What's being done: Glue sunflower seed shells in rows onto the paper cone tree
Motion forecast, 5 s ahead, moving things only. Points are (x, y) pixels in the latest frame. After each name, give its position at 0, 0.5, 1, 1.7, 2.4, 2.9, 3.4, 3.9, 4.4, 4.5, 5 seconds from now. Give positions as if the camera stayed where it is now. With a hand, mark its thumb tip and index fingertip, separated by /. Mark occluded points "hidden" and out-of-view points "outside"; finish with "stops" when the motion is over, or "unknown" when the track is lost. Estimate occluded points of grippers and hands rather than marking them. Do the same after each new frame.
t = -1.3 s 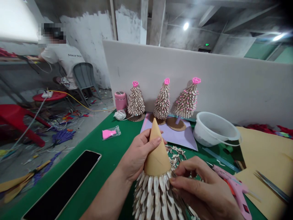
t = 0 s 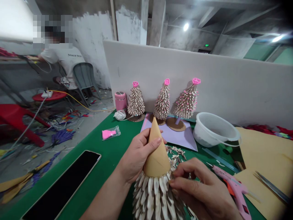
right hand: (174, 182)/(174, 183) (174, 183)/(174, 183) (178, 184)/(169, 183) (177, 185)/(169, 183) (173, 184)/(172, 179) (176, 185)/(171, 183) (174, 183)/(173, 180) (177, 183)/(170, 181) (177, 183)/(169, 181) (177, 184)/(169, 182) (177, 183)/(170, 180)

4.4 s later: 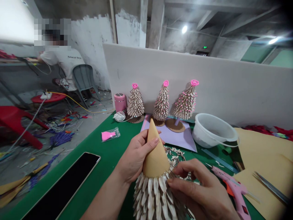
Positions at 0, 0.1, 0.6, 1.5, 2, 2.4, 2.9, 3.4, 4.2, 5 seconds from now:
right hand: (176, 184)/(168, 182) (176, 185)/(168, 183) (176, 184)/(170, 181) (175, 191)/(170, 174) (177, 191)/(170, 175) (176, 191)/(169, 174) (177, 191)/(170, 173) (181, 192)/(168, 188) (178, 188)/(168, 188) (190, 190)/(180, 183)

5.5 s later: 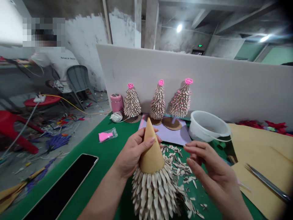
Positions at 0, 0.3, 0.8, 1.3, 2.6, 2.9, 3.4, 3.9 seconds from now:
paper cone tree with seed shells: (152, 172) (153, 175) (170, 192) (174, 214) (143, 169) (134, 185) (134, 192) (153, 179)
left hand: (155, 138)/(157, 131) (156, 141)/(159, 133) (178, 157)/(183, 151) (185, 168)/(194, 171) (147, 135)/(147, 132) (139, 143)/(143, 135) (142, 152)/(148, 143) (162, 143)/(163, 137)
right hand: (188, 161)/(185, 152) (180, 161)/(176, 150) (184, 150)/(175, 142) (179, 155)/(167, 150) (230, 189)/(229, 181) (230, 191)/(227, 182) (245, 199)/(251, 194) (226, 189)/(233, 186)

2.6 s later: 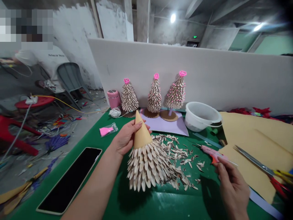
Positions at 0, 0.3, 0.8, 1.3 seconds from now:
paper cone tree with seed shells: (144, 153) (136, 163) (137, 168) (152, 158)
left hand: (145, 124)/(145, 122) (138, 130)/(142, 124) (142, 137)/(147, 130) (159, 128)/(160, 124)
right hand: (218, 164)/(217, 158) (217, 165)/(216, 159) (230, 171)/(236, 168) (216, 166)/(222, 164)

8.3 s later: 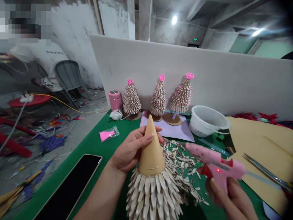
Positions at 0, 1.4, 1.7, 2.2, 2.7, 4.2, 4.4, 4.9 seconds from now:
paper cone tree with seed shells: (152, 174) (152, 169) (153, 168) (153, 170) (153, 170) (146, 167) stops
left hand: (154, 135)/(160, 130) (153, 131)/(156, 125) (153, 131)/(157, 126) (154, 132)/(158, 127) (155, 132)/(157, 127) (152, 131)/(154, 130) stops
right hand: (213, 181)/(211, 177) (206, 167)/(206, 165) (202, 164)/(203, 162) (203, 166)/(204, 166) (204, 165)/(204, 165) (164, 170)/(161, 171) (162, 168)/(160, 171) (161, 173)/(156, 167)

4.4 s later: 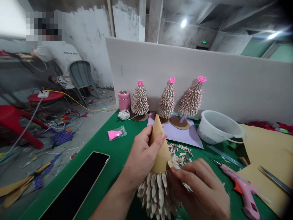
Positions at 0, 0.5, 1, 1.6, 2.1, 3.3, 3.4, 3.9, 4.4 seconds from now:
paper cone tree with seed shells: (159, 171) (159, 172) (159, 173) (161, 174) (162, 177) stops
sunflower seed shell: (170, 165) (169, 167) (168, 169) (170, 171) (171, 175) (175, 174) stops
left hand: (167, 134)/(166, 130) (167, 134)/(166, 131) (167, 135)/(167, 137) (168, 134)/(166, 135) (170, 136)/(169, 133) (175, 140)/(174, 140) stops
right hand: (175, 174)/(173, 177) (174, 179)/(168, 172) (176, 180)/(170, 177) (179, 184)/(174, 177) (182, 186)/(175, 178) (181, 184)/(173, 181) (181, 184)/(173, 180) (180, 182)/(174, 183) (180, 182)/(173, 181)

